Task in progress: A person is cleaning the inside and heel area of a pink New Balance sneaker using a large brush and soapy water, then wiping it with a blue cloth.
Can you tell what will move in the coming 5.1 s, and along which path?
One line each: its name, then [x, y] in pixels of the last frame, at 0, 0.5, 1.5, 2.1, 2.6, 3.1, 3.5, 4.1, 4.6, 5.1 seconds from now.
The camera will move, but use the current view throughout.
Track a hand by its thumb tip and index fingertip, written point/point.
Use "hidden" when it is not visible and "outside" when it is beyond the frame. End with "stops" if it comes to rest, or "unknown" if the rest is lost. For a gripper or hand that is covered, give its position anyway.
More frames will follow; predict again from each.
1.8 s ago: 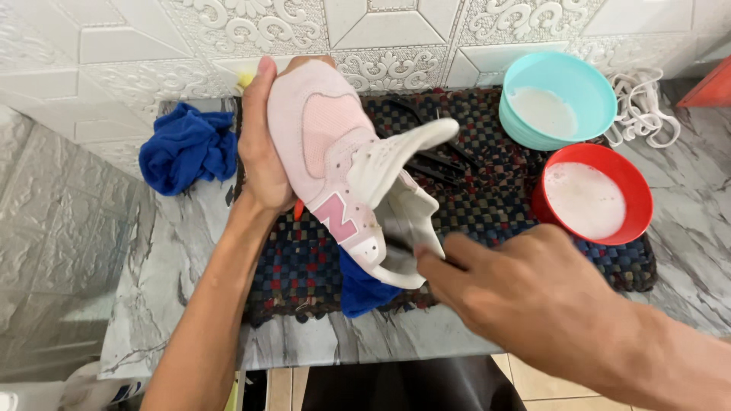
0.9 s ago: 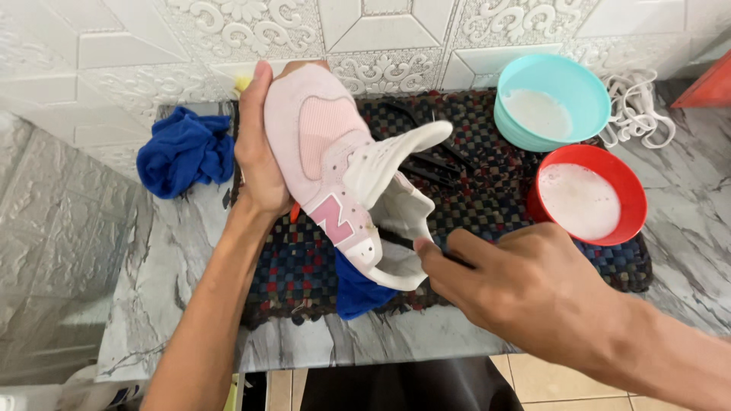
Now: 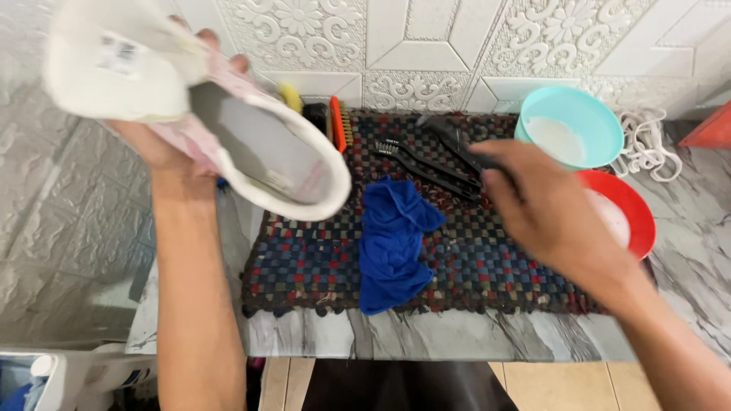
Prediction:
pink New Balance sneaker: [211, 114] [83, 108] [303, 160] [381, 175] [375, 169] [382, 167] [380, 165] [372, 161] [359, 162] [365, 164]
blue microfiber cloth: [223, 183] [223, 183] [456, 66] [515, 262] [421, 290] [409, 286] [410, 287] [406, 274] [412, 269] [461, 223]
left hand: [109, 84]/[189, 48] outside/[47, 64] [193, 50]/[260, 67] [323, 80]/[359, 101] [321, 81]/[365, 100] [325, 89]/[376, 90] [326, 96]/[359, 90] [334, 82]/[363, 90] [313, 89]/[337, 100] [314, 92]/[347, 95]
right hand: [495, 182]/[479, 152] [334, 165]/[336, 141] outside/[507, 30] [539, 208]/[537, 251] [430, 260]/[403, 229] [429, 274]/[410, 226] [420, 253]/[392, 217] [407, 226]/[374, 204] [398, 234]/[364, 219] [509, 232]/[533, 189]

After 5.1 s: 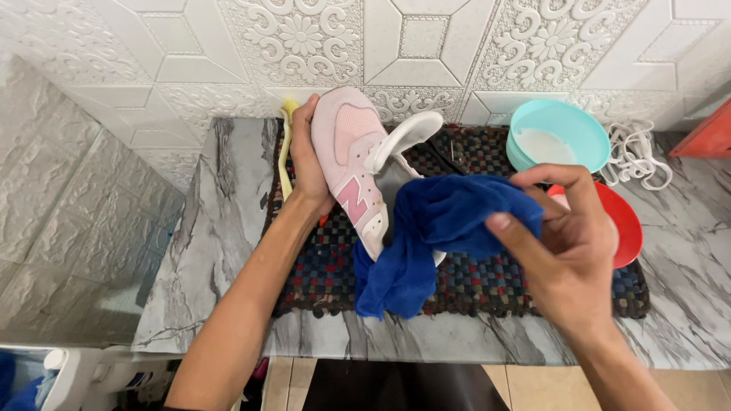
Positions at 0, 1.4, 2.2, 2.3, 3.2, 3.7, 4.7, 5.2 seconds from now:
pink New Balance sneaker: [360, 171] [362, 176] [362, 174] [360, 174] [361, 164] [370, 169] [322, 72] [280, 70]
blue microfiber cloth: [445, 223] [408, 257] [399, 249] [400, 250] [409, 287] [435, 311] [502, 218] [470, 184]
left hand: [313, 104]/[343, 107] [316, 99]/[346, 107] [315, 100]/[343, 105] [318, 102]/[346, 105] [314, 101]/[351, 105] [302, 100]/[372, 111] [284, 108]/[340, 79] [231, 98]/[325, 69]
right hand: [489, 231]/[510, 191] [388, 228]/[353, 221] [393, 200]/[364, 179] [401, 215]/[375, 200] [377, 308]/[387, 248] [387, 281]/[400, 259] [493, 192]/[485, 214] [574, 98]/[529, 136]

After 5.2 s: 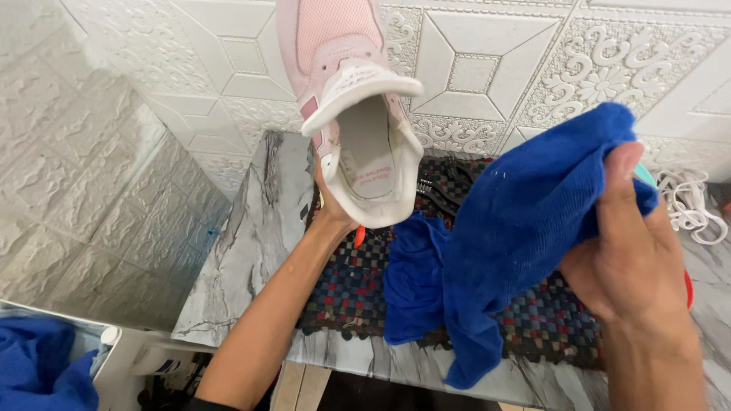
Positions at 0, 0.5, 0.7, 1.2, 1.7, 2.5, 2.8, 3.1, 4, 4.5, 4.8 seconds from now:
pink New Balance sneaker: [352, 103] [366, 105] [377, 102] [405, 101] [391, 91] [374, 87] [373, 88] [379, 85] [381, 85] [395, 89] [379, 86]
blue microfiber cloth: [520, 223] [523, 217] [475, 221] [425, 248] [431, 231] [426, 207] [428, 201] [434, 200] [416, 200] [427, 228] [449, 218]
left hand: [305, 123]/[392, 105] [322, 135]/[357, 105] [329, 137]/[377, 106] [353, 133]/[401, 128] [336, 126]/[374, 133] [335, 156]/[378, 115] [347, 155]/[369, 108] [358, 156]/[383, 109] [341, 145]/[399, 125] [342, 115]/[381, 107] [326, 108]/[357, 87]
right hand: [634, 154]/[584, 184] [622, 162]/[576, 187] [505, 235]/[513, 236] [395, 217]/[426, 214] [431, 209]/[432, 201] [421, 174]/[447, 192] [434, 166]/[434, 162] [446, 151]/[444, 173] [416, 172]/[418, 186] [440, 221]/[425, 216] [477, 189]/[471, 197]

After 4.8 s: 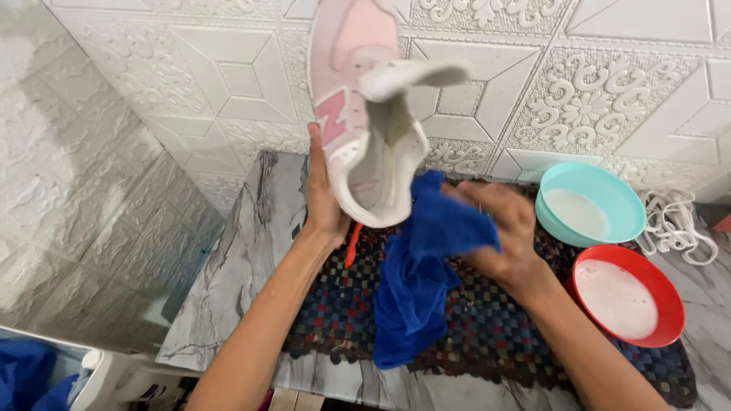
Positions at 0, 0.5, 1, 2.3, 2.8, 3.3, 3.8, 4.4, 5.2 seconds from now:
pink New Balance sneaker: [363, 112] [334, 121] [412, 143] [324, 120] [321, 126] [336, 133] [342, 134] [363, 125] [414, 139]
blue microfiber cloth: [434, 240] [420, 234] [441, 247] [495, 227] [507, 233] [502, 257] [459, 259] [466, 268] [447, 244]
left hand: [311, 133]/[344, 113] [299, 181]/[326, 128] [348, 171]/[419, 168] [300, 144]/[354, 109] [296, 149]/[359, 134] [342, 168]/[376, 188] [328, 160]/[387, 179] [311, 155]/[357, 125] [350, 166]/[413, 163]
right hand: [461, 211]/[455, 219] [415, 216]/[437, 172] [468, 189]/[489, 177] [498, 210]/[478, 207] [555, 213]/[561, 189] [524, 256]/[512, 230] [495, 245]/[498, 262] [536, 209]/[485, 233] [453, 246]/[461, 201]

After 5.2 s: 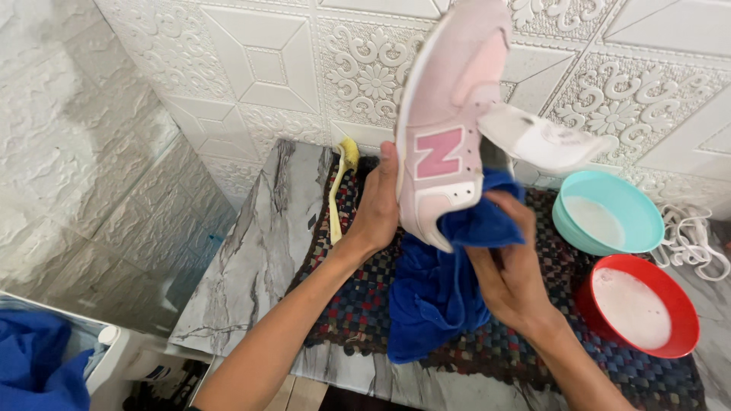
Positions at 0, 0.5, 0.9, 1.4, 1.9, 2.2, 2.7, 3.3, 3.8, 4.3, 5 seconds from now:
pink New Balance sneaker: [455, 131] [555, 183] [528, 218] [475, 217] [447, 224] [396, 184] [310, 144] [245, 134] [353, 169] [360, 173] [366, 182]
blue microfiber cloth: [474, 240] [492, 299] [498, 308] [504, 328] [466, 328] [439, 305] [554, 239] [400, 196] [337, 299] stops
left hand: [391, 154]/[447, 156] [400, 177]/[453, 208] [393, 144]/[410, 148] [420, 164]/[431, 140] [398, 179]/[439, 165] [352, 159]/[375, 131] [229, 129]/[235, 93] [153, 140]/[185, 101] [276, 129]/[348, 96] [287, 118]/[357, 98] [308, 127]/[359, 110]
right hand: [480, 242]/[492, 197] [471, 244]/[460, 218] [473, 247]/[462, 233] [458, 243]/[437, 231] [466, 240]/[437, 237] [422, 271]/[409, 267] [614, 223]/[591, 189] [471, 199]/[440, 162] [415, 184]/[383, 136] [431, 193]/[391, 189] [426, 184]/[423, 201]

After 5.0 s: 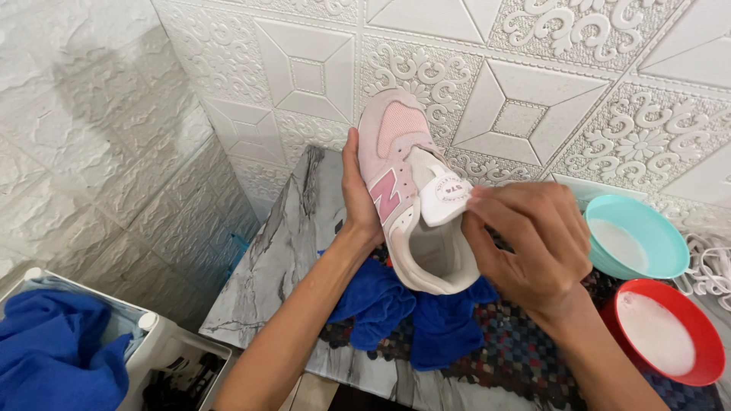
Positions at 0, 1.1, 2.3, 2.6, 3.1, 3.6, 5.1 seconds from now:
pink New Balance sneaker: [411, 192] [430, 205] [420, 199] [482, 156] [362, 149] [334, 127] [317, 127]
left hand: [356, 137]/[402, 124] [386, 146]/[433, 142] [367, 141]/[384, 129] [424, 237]/[400, 183] [338, 195]/[378, 150] [314, 161]/[351, 127] [298, 163]/[332, 133]
right hand: [477, 197]/[473, 213] [482, 206]/[503, 193] [438, 295]/[432, 216] [433, 259]/[490, 189] [419, 303]/[471, 204] [471, 222]/[484, 210] [359, 217]/[373, 222]

